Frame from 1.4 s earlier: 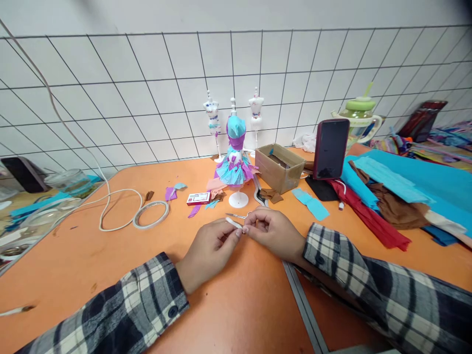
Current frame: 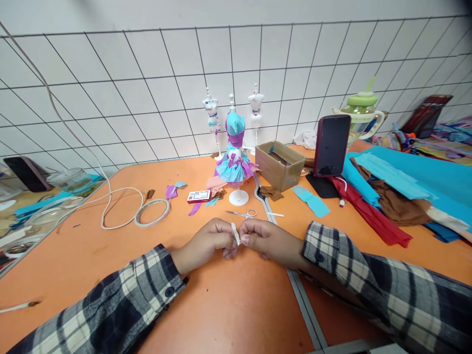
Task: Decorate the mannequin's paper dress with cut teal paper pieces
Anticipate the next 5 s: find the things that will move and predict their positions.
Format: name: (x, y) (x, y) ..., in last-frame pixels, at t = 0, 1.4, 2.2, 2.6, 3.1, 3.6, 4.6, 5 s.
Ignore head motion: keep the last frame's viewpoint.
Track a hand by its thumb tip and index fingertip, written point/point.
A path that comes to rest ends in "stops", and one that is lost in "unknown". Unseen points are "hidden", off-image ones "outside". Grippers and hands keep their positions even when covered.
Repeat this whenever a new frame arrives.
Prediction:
white tape strip: (236, 234) (236, 226) (239, 234) (237, 230) (243, 226) (243, 226) (243, 233) (245, 227)
left hand: (233, 246)/(234, 253) (236, 220)/(230, 236) (231, 223)/(231, 234) (236, 225)/(233, 236) (243, 228)/(245, 232) (243, 227)/(241, 235) (242, 234)/(242, 239) (245, 232)/(243, 236)
right hand: (237, 240)/(244, 243) (239, 233)/(244, 237) (241, 240)/(245, 241) (249, 228)/(253, 230) (242, 232)/(240, 223) (247, 227)/(244, 228) (249, 232)/(249, 234) (248, 227)/(242, 219)

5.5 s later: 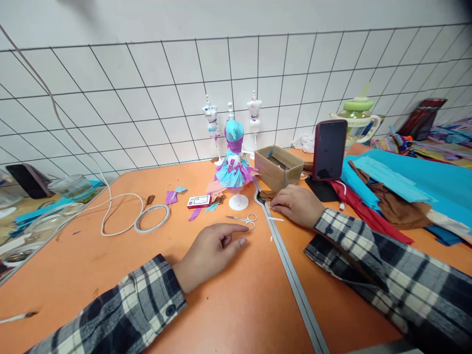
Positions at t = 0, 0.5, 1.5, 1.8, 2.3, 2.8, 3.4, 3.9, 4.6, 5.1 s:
white tape strip: hidden hidden hidden (245, 238) (269, 193) (285, 162) hidden hidden hidden hidden
white tape roll: (152, 218) (152, 218) (152, 218) (152, 218) (152, 218) (152, 218) (152, 218) (152, 218) (162, 223) (155, 197)
small teal paper piece: (181, 189) (181, 189) (181, 189) (181, 189) (181, 189) (181, 189) (181, 189) (181, 189) (181, 189) (169, 178)
small purple paper piece: (172, 198) (172, 198) (172, 198) (172, 198) (172, 198) (172, 198) (172, 198) (172, 198) (177, 206) (190, 191)
left hand: (245, 239)/(249, 230) (249, 247)/(254, 244) (251, 250)/(257, 248) (240, 240)/(251, 213) (225, 215)/(256, 219) (236, 225)/(229, 246) (166, 203)/(175, 201) (148, 196)/(150, 190) (174, 199)/(166, 196) (160, 213)/(160, 213)
right hand: (272, 206)/(270, 207) (273, 209)/(270, 210) (276, 207)/(268, 206) (263, 224)/(255, 213) (254, 248)/(253, 251) (295, 161)/(290, 158) (288, 193)/(283, 191) (251, 300)/(249, 296) (245, 297)/(233, 292) (251, 247)/(242, 233)

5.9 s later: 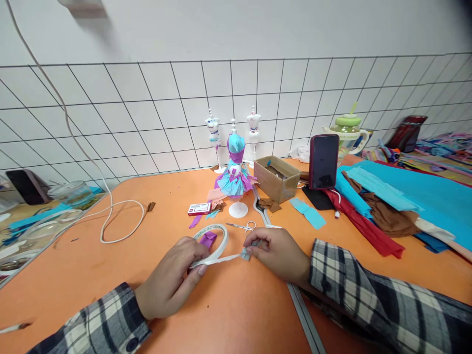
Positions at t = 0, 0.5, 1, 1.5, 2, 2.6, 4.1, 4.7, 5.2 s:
white tape roll: (209, 244) (207, 242) (176, 221) stops
small teal paper piece: (246, 253) (253, 243) (245, 262) (249, 253) (241, 251) (241, 252) (243, 247) (244, 246) (246, 250)
small purple paper piece: (208, 239) (208, 234) (177, 215) (173, 220) stops
left hand: (200, 265)/(207, 265) (204, 259)/(211, 256) (182, 238)/(186, 231) (245, 293)/(259, 278) (236, 272)/(246, 266) (238, 268)/(243, 262) (245, 260)/(241, 263) (241, 258)/(244, 259) (241, 257)/(244, 259)
right hand: (249, 249)/(245, 249) (256, 242)/(251, 242) (248, 253)/(247, 252) (256, 239)/(252, 236) (250, 264)/(251, 267) (250, 259)/(246, 265) (250, 254)/(252, 258) (251, 252)/(251, 256) (252, 252)/(254, 254)

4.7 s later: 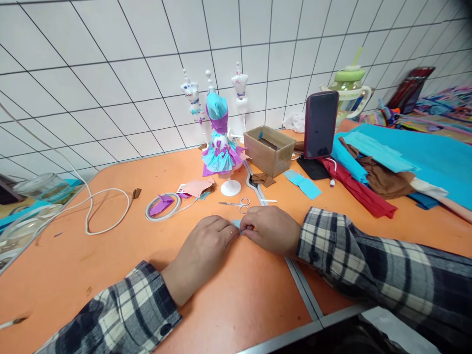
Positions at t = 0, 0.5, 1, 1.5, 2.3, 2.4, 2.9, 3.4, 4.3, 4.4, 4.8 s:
small teal paper piece: (237, 224) (239, 227) (239, 227) (240, 229) (238, 231) (238, 230) (230, 232) (235, 229) (217, 220) (222, 218) (222, 221)
left hand: (234, 236)/(238, 236) (234, 235)/(238, 236) (236, 236)/(241, 236) (235, 236)/(239, 234) (231, 233)/(239, 233) (230, 232)/(238, 233) (229, 234)/(235, 228) (226, 228)/(235, 234) (218, 219)/(226, 220) (221, 219)/(228, 220) (221, 221)/(227, 224)
right hand: (244, 229)/(245, 233) (245, 229)/(247, 231) (244, 229)/(246, 229) (245, 228)/(247, 230) (243, 228)/(244, 232) (242, 229)/(246, 234) (238, 229)/(241, 232) (242, 227)/(243, 226) (266, 185)/(257, 185) (262, 187)/(255, 188) (263, 190)/(262, 192)

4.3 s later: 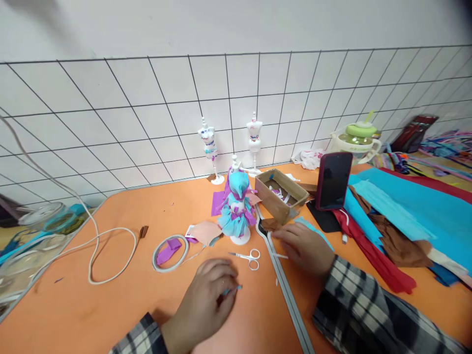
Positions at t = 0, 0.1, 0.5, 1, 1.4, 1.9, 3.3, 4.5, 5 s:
small teal paper piece: (232, 289) (237, 286) (236, 290) (218, 303) (213, 279) (227, 291) (231, 296) (230, 296) (243, 344)
left hand: (233, 288)/(241, 290) (236, 287)/(243, 289) (236, 290)/(241, 293) (218, 300)/(224, 306) (215, 282)/(217, 284) (228, 295)/(230, 299) (228, 302)/(232, 308) (227, 300)/(231, 301) (239, 347)/outside
right hand: (281, 244)/(271, 241) (276, 245)/(269, 244) (277, 246)/(275, 248) (289, 237)/(284, 238) (259, 277)/(260, 273) (236, 308)/(239, 277) (228, 309)/(235, 301) (232, 310)/(235, 302) (242, 332)/(243, 335)

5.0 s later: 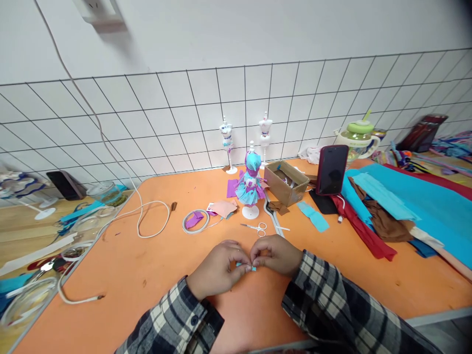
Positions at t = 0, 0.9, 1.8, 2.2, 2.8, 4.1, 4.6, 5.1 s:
small teal paper piece: (252, 267) (243, 237) (250, 244) (253, 250) (251, 266) (249, 250) (249, 249) (247, 257)
left hand: (250, 266)/(255, 272) (242, 240)/(241, 246) (245, 246)/(247, 247) (245, 254)/(250, 256) (251, 267)/(250, 273) (250, 251)/(248, 257) (249, 250)/(248, 256) (248, 253)/(255, 251)
right hand: (252, 262)/(252, 264) (252, 244)/(248, 245) (245, 250)/(248, 251) (251, 253)/(255, 250) (253, 263)/(254, 267) (250, 251)/(249, 245) (251, 248)/(252, 242) (253, 246)/(254, 248)

